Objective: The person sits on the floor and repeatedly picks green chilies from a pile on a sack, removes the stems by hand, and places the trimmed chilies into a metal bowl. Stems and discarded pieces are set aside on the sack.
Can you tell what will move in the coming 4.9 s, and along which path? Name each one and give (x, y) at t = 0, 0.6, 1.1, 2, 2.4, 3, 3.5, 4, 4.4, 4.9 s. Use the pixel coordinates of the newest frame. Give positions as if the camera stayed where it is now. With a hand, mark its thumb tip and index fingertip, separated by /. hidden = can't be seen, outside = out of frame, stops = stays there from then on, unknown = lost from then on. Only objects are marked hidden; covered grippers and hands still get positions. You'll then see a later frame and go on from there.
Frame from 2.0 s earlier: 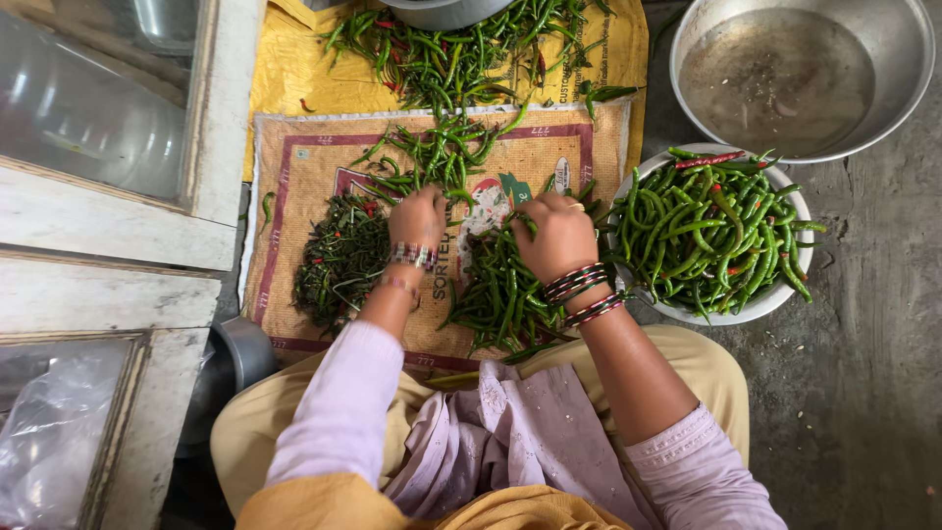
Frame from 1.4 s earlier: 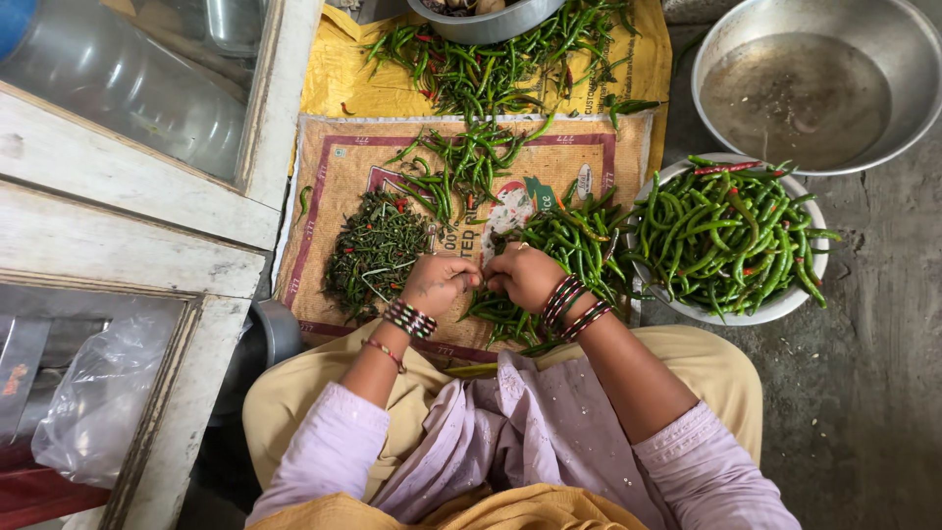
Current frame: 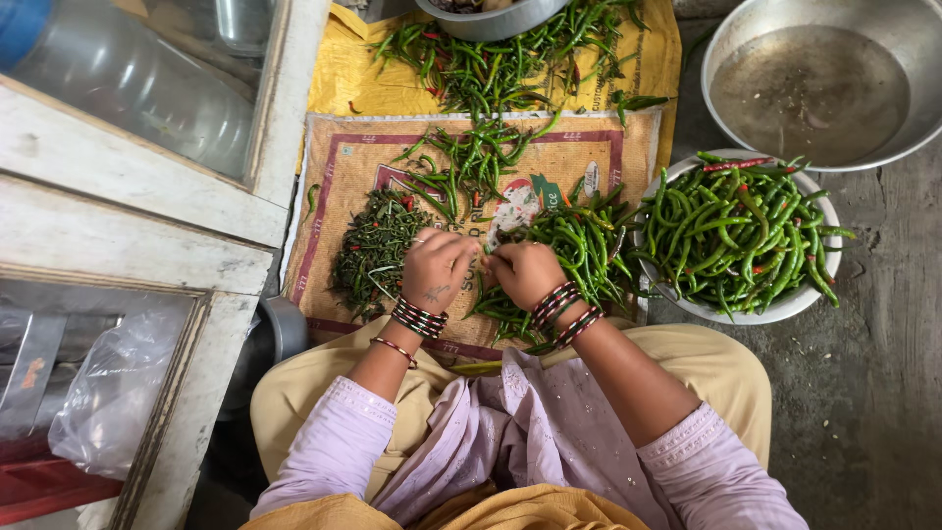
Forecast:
green chili: hidden hidden hidden (505, 261) (527, 245) hidden hidden hidden hidden hidden
long green chili: hidden hidden hidden hidden hidden hidden hidden (501, 240) (511, 243) (511, 267)
left hand: (471, 246)/(469, 242) (457, 211)/(467, 205) (441, 216)/(452, 209) (493, 260)/(493, 259) (510, 242)/(512, 241) (434, 231)/(436, 215) (525, 240)/(526, 235) (509, 245)/(506, 236) (500, 244)/(494, 241) (495, 261)/(498, 266)
right hand: (486, 260)/(491, 268) (560, 238)/(581, 227) (556, 237)/(572, 225) (516, 267)/(514, 258) (535, 251)/(532, 239) (576, 235)/(579, 224) (575, 238)/(587, 220) (522, 248)/(514, 229) (523, 253)/(523, 245) (520, 271)/(513, 262)

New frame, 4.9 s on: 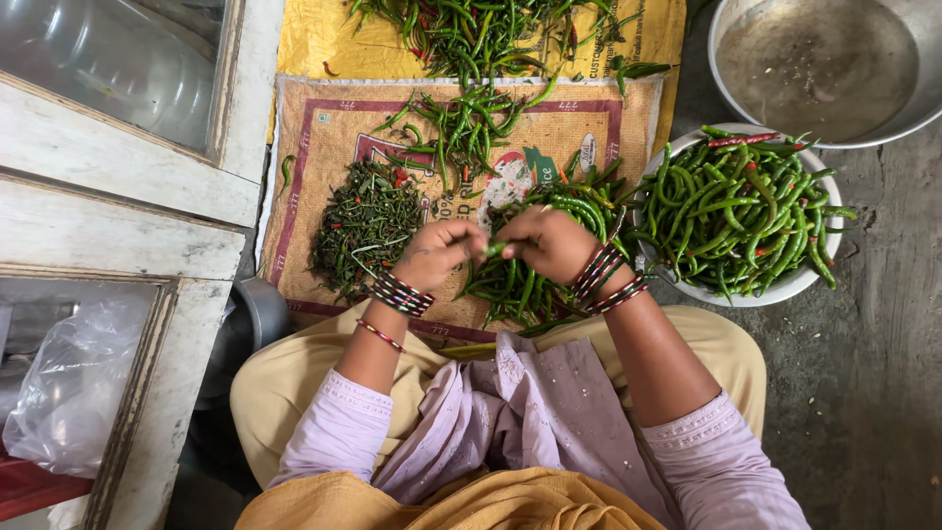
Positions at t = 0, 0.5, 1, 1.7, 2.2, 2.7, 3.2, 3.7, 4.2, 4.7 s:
long green chili: (497, 247) (533, 204) hidden hidden hidden hidden hidden hidden hidden hidden
green chili: hidden hidden hidden (495, 214) (481, 248) (505, 226) hidden hidden hidden hidden
green chili: hidden hidden hidden hidden hidden hidden hidden (517, 194) (567, 159) (554, 160)
left hand: (480, 240)/(483, 246) (411, 226)/(410, 232) (442, 166)/(436, 165) (497, 241)/(492, 235) (465, 247)/(470, 239) (407, 203)/(406, 191) (460, 185)/(450, 179) (502, 240)/(499, 232) (417, 193)/(422, 177) (430, 172)/(432, 165)
right hand: (508, 251)/(500, 241) (577, 198)/(578, 199) (597, 216)/(606, 212) (491, 225)/(505, 223) (494, 255)/(497, 248) (497, 234)/(504, 250) (521, 212)/(532, 226) (515, 198)/(513, 213) (563, 167)/(554, 173) (551, 172)/(546, 179)

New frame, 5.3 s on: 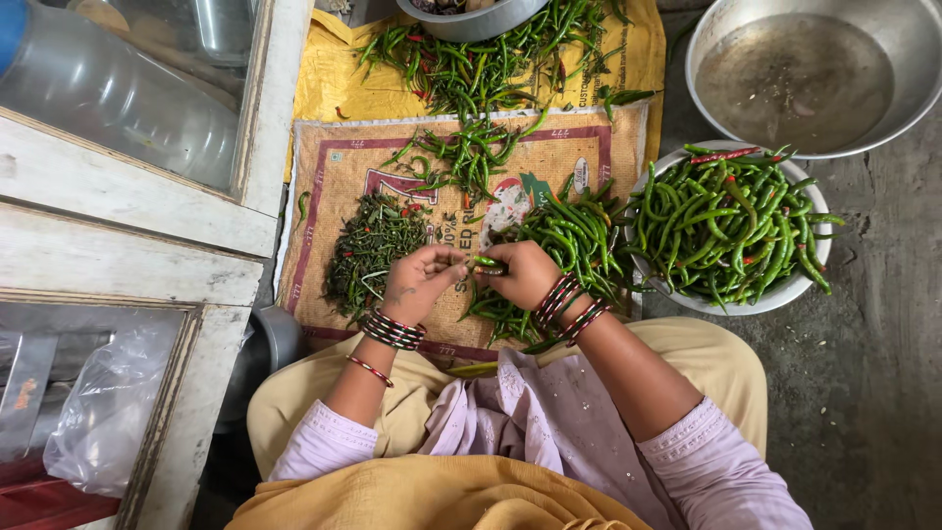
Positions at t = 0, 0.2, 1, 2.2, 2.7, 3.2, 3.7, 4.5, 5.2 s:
green chili: (484, 262) (488, 261) (555, 199) hidden hidden hidden hidden hidden hidden
green chili: hidden hidden (486, 186) (496, 257) (560, 205) hidden hidden hidden hidden
green chili: hidden hidden hidden hidden hidden (495, 181) (502, 245) (503, 262) hidden
left hand: (461, 269)/(464, 255) (450, 259)/(457, 256) (481, 181)/(476, 178) (471, 256)/(478, 255) (441, 214)/(434, 202) (499, 198)/(494, 195) (484, 245)/(494, 229) (491, 255)/(488, 256) (419, 222)/(424, 222)
right hand: (476, 280)/(481, 261) (477, 270)/(484, 270) (539, 206)/(546, 213) (494, 266)/(486, 251) (556, 213)/(565, 198) (548, 226)/(559, 206) (509, 254)/(509, 249) (503, 267)/(510, 269) (548, 262)/(560, 255)

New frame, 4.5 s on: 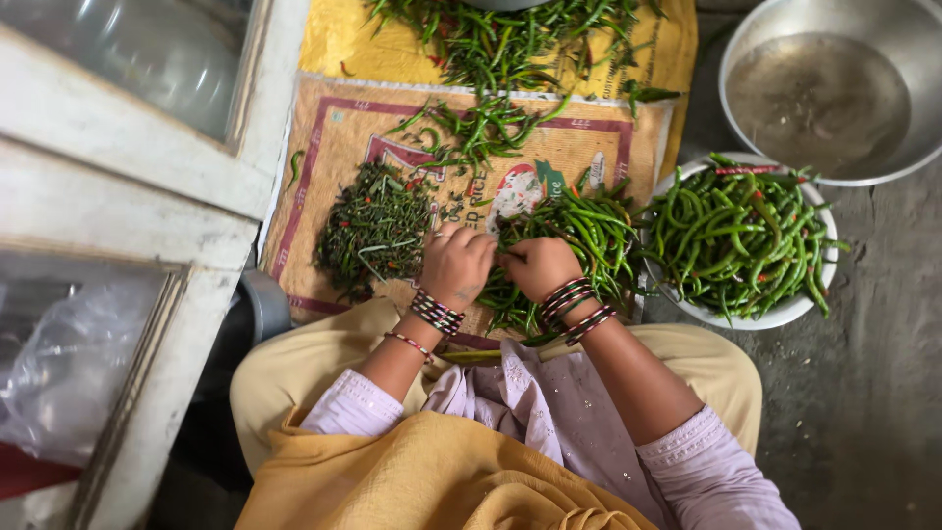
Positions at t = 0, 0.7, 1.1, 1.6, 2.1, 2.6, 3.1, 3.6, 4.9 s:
left hand: (494, 245)/(490, 245) (418, 199)/(423, 199) (369, 234)/(362, 229) (398, 221)/(390, 219) (391, 219)/(386, 210) (419, 233)/(418, 229) (395, 248)/(374, 219) (397, 230)/(382, 210) (426, 246)/(432, 248)
right hand: (502, 259)/(508, 261) (549, 259)/(561, 252) (622, 238)/(629, 226) (484, 194)/(483, 187) (457, 180)/(462, 171) (430, 239)/(430, 231) (464, 210)/(473, 196) (450, 158)/(450, 152) (460, 248)/(465, 259)

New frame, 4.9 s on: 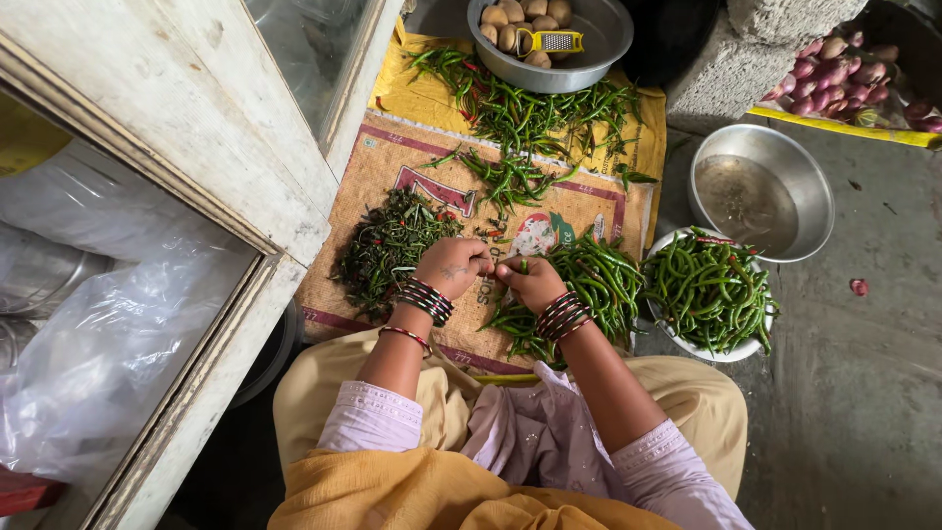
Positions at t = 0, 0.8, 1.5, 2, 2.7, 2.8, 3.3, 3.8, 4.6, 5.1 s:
thin green chili: hidden (496, 196) (491, 250) hidden hidden hidden hidden hidden hidden hidden
curved green chili: hidden hidden hidden hidden hidden hidden (486, 205) (486, 211) (476, 217) (462, 220)
left hand: (485, 261)/(486, 264) (433, 235)/(418, 212) (467, 232)/(471, 233) (423, 240)/(401, 209) (440, 234)/(416, 214) (441, 234)/(418, 213) (451, 234)/(427, 214) (451, 234)/(430, 217) (453, 236)/(434, 220) (452, 229)/(454, 231)
right hand: (497, 270)/(495, 281) (510, 201)/(496, 183) (486, 246)/(483, 239) (547, 262)/(561, 263) (500, 210)/(503, 206) (498, 213)/(503, 206) (487, 207)/(495, 200) (491, 212)/(498, 216) (488, 229)/(492, 221) (468, 239)/(469, 230)

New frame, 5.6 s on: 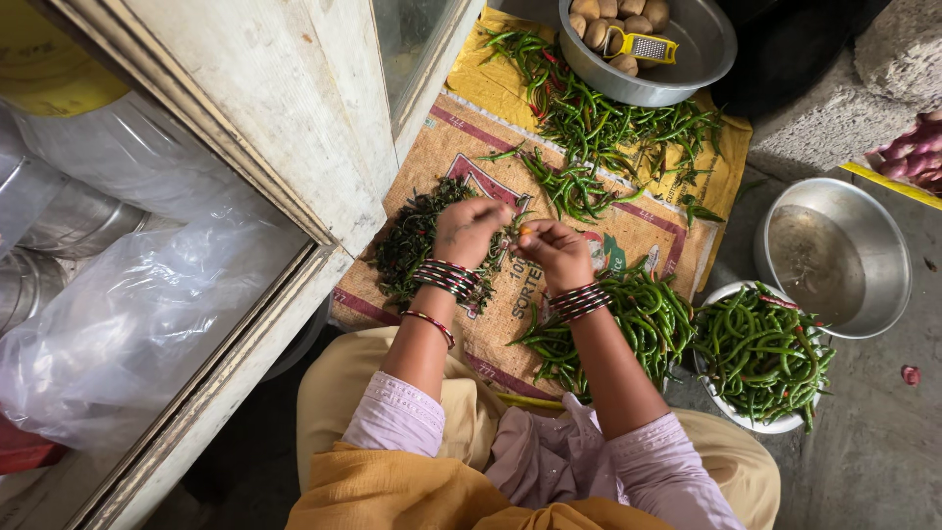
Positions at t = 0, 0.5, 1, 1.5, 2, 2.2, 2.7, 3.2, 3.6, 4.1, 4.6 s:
small orange chili piece: (525, 230) (507, 238) hidden hidden hidden hidden hidden hidden hidden hidden hidden
left hand: (505, 212)/(509, 210) (475, 198)/(469, 202) (461, 201)/(461, 203) (471, 223)/(452, 210) (516, 245)/(514, 238) (528, 250)/(524, 245) (523, 239)/(523, 240) (473, 222)/(445, 194) (489, 223)/(466, 208) (489, 228)/(466, 213) (494, 227)/(474, 210)
right hand: (525, 238)/(524, 229) (507, 238)/(515, 228) (520, 243)/(535, 244) (521, 223)/(518, 221) (533, 248)/(535, 244) (537, 252)/(540, 248) (527, 243)/(524, 236) (499, 224)/(519, 234) (579, 251)/(583, 261) (682, 299)/(690, 292) (592, 210)/(597, 214)

